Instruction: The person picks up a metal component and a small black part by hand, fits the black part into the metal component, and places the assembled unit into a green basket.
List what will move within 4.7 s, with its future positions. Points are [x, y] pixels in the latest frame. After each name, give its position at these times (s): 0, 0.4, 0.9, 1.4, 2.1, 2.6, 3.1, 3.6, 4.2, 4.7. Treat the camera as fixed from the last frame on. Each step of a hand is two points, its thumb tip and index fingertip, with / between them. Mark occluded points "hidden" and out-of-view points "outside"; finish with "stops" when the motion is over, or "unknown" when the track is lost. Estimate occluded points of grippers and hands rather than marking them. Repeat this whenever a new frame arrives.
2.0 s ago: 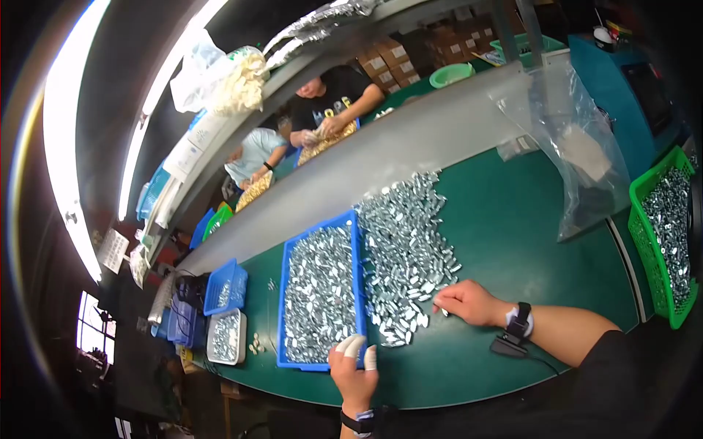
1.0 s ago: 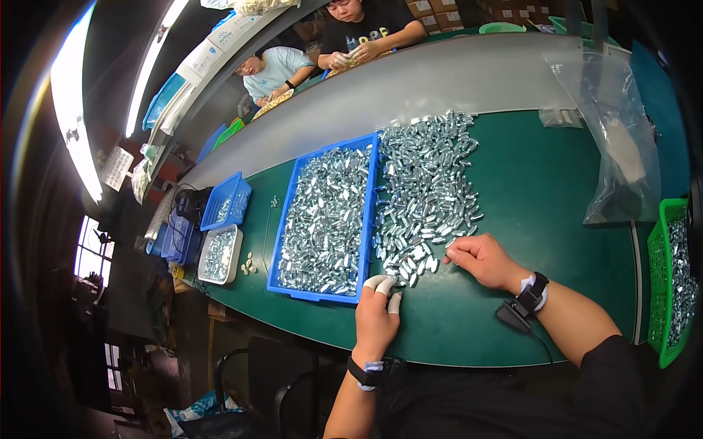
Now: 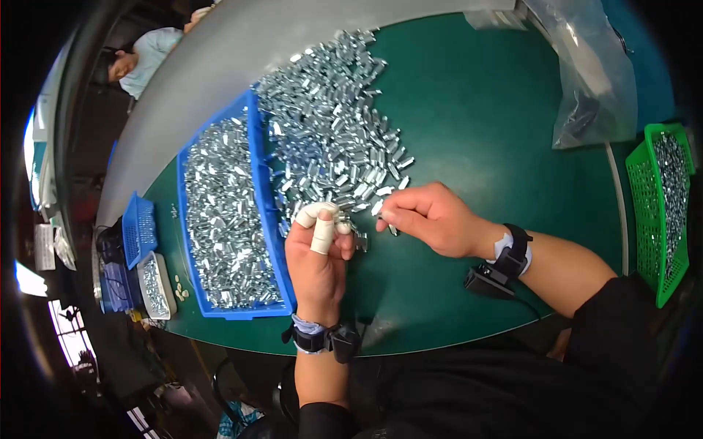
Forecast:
small black part: [380, 216] [387, 236] [398, 230] [399, 206] [401, 222] [398, 231] [396, 234] [398, 238] [394, 227] [393, 230]
silver metal component: [342, 223] [377, 236] [292, 244] hidden hidden hidden hidden hidden hidden hidden
silver metal component: hidden hidden hidden [395, 228] [361, 237] [389, 235] [390, 238] [390, 242] hidden hidden
left hand: [327, 214]/[334, 209] [377, 234]/[377, 230] [294, 236]/[294, 226] [392, 239]/[382, 220] [352, 228]/[368, 228] [388, 239]/[388, 231] [390, 238]/[384, 233] [392, 240]/[387, 237] [351, 230]/[337, 223] [378, 243]/[372, 228]
right hand: [387, 212]/[383, 228] [394, 235]/[393, 240] [402, 228]/[400, 236] [404, 206]/[401, 223] [407, 219]/[402, 232] [403, 231]/[399, 237] [400, 235]/[396, 238] [399, 239]/[397, 245] [397, 226]/[395, 238] [397, 230]/[395, 240]

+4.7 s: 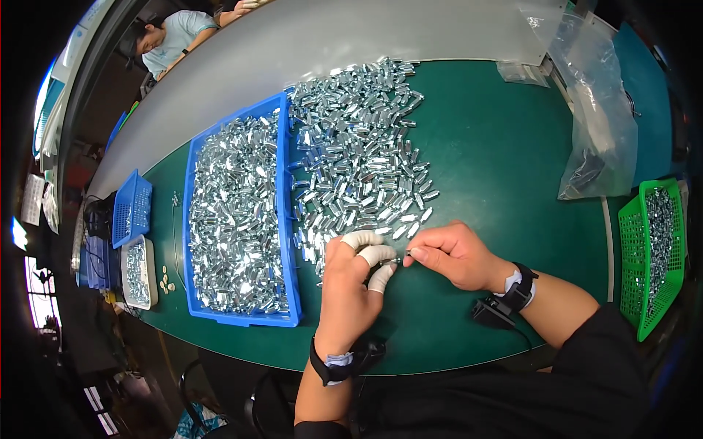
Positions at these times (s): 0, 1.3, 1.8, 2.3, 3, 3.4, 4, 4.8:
silver metal component: [395, 261] [338, 237] hidden hidden hidden hidden hidden hidden
silver metal component: hidden hidden [379, 259] [390, 252] [402, 268] hidden hidden hidden
silver metal component: hidden hidden hidden hidden hidden hidden [374, 245] [398, 260]
left hand: [389, 264]/[387, 249] [332, 235]/[325, 224] [375, 258]/[373, 254] [388, 257]/[383, 243] [405, 268]/[402, 260] [256, 242]/[263, 229] [372, 253]/[372, 240] [403, 260]/[401, 247]
right hand: [413, 254]/[407, 263] [413, 244]/[409, 263] [411, 255]/[407, 267] [415, 253]/[402, 254] [419, 267]/[410, 273] [411, 252]/[404, 264] [409, 254]/[402, 265] [410, 260]/[403, 265]

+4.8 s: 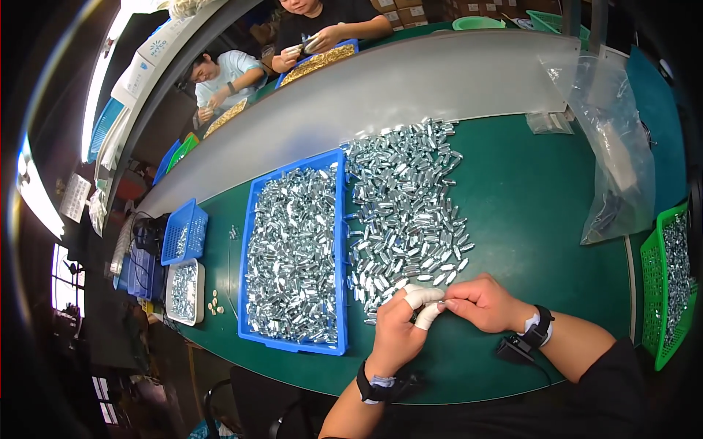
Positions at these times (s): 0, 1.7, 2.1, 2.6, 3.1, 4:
small black part: [444, 303] [445, 284] [444, 290] [442, 300] [442, 296] [477, 254]
silver metal component: hidden [426, 282] [417, 284] [434, 299] [415, 289] hidden
left hand: [442, 304]/[441, 293] [421, 284]/[420, 269] [420, 290]/[420, 284] [434, 299]/[438, 293] [401, 287]/[405, 278] [443, 297]/[451, 287]
right hand: [448, 304]/[442, 308] [451, 285]/[440, 295] [454, 289]/[441, 291] [448, 301]/[444, 303] [448, 297]/[444, 302] [485, 252]/[468, 267]

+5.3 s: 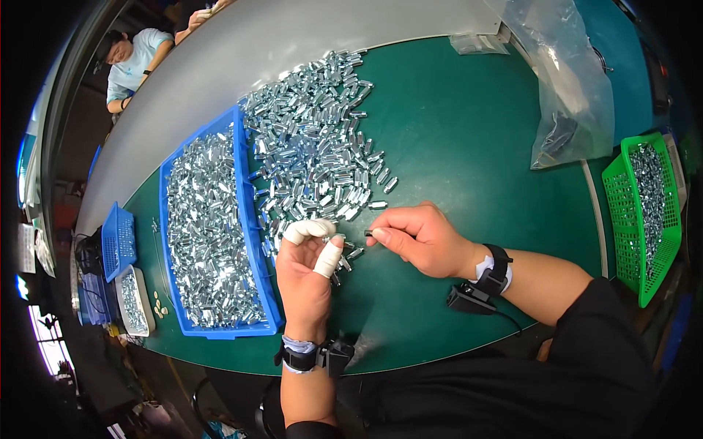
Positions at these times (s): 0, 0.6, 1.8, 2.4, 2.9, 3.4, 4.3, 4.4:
small black part: [368, 233] [366, 243] [371, 236] [367, 241] [370, 249] [370, 232] [375, 241] [375, 241]
silver metal component: [335, 234] [357, 243] hidden hidden hidden hidden hidden hidden
silver metal component: hidden hidden hidden hidden hidden [344, 240] [365, 246] [364, 245]
left hand: [332, 237]/[322, 220] [354, 243]/[349, 236] [360, 261]/[355, 242] [347, 241]/[341, 239] [344, 246]/[337, 247] [342, 242]/[339, 228] [365, 249]/[366, 238] [364, 249]/[364, 237]

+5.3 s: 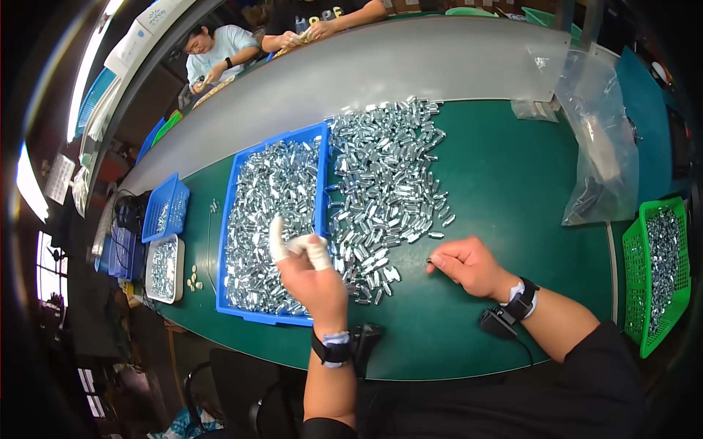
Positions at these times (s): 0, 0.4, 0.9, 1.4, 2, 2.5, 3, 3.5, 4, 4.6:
small black part: [428, 260] [428, 255] [429, 264] [428, 263] [430, 268] [427, 265] [426, 265] [425, 264] [415, 257] [411, 256]
silver metal component: hidden [393, 274] [411, 264] [420, 265] [424, 268] hidden hidden hidden hidden hidden
left hand: [333, 238]/[331, 230] [393, 278]/[391, 263] [411, 271]/[411, 257] [416, 268]/[417, 257] [425, 272]/[423, 265] [317, 245]/[298, 227] [402, 294]/[380, 252] [398, 285]/[380, 249] [370, 286]/[365, 272] [368, 280]/[365, 266]
right hand: [435, 262]/[430, 273] [433, 255]/[428, 269] [435, 264]/[430, 274] [433, 263]/[429, 272] [432, 269]/[429, 275] [431, 265]/[431, 277] [430, 262]/[429, 277] [430, 262]/[429, 276] [420, 258]/[419, 270] [416, 255]/[416, 266]

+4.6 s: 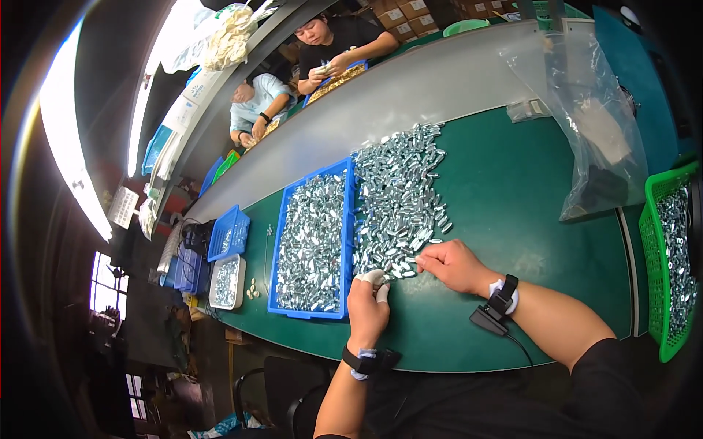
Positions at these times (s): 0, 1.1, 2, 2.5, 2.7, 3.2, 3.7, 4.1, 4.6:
small black part: [416, 261] [422, 262] [431, 267] [432, 268] [434, 267] [430, 260] [428, 262] stops
silver metal component: [387, 278] [414, 259] [424, 266] [427, 268] [429, 268] hidden hidden hidden hidden
left hand: [387, 284]/[383, 272] [410, 256]/[411, 252] [421, 268]/[423, 263] [425, 269]/[428, 266] [428, 269]/[429, 265] [334, 242]/[333, 234] [415, 269]/[412, 249] [413, 264]/[410, 256] [420, 266]/[420, 267]
right hand: [419, 260]/[422, 270] [428, 260]/[428, 272] [433, 265]/[433, 276] stops

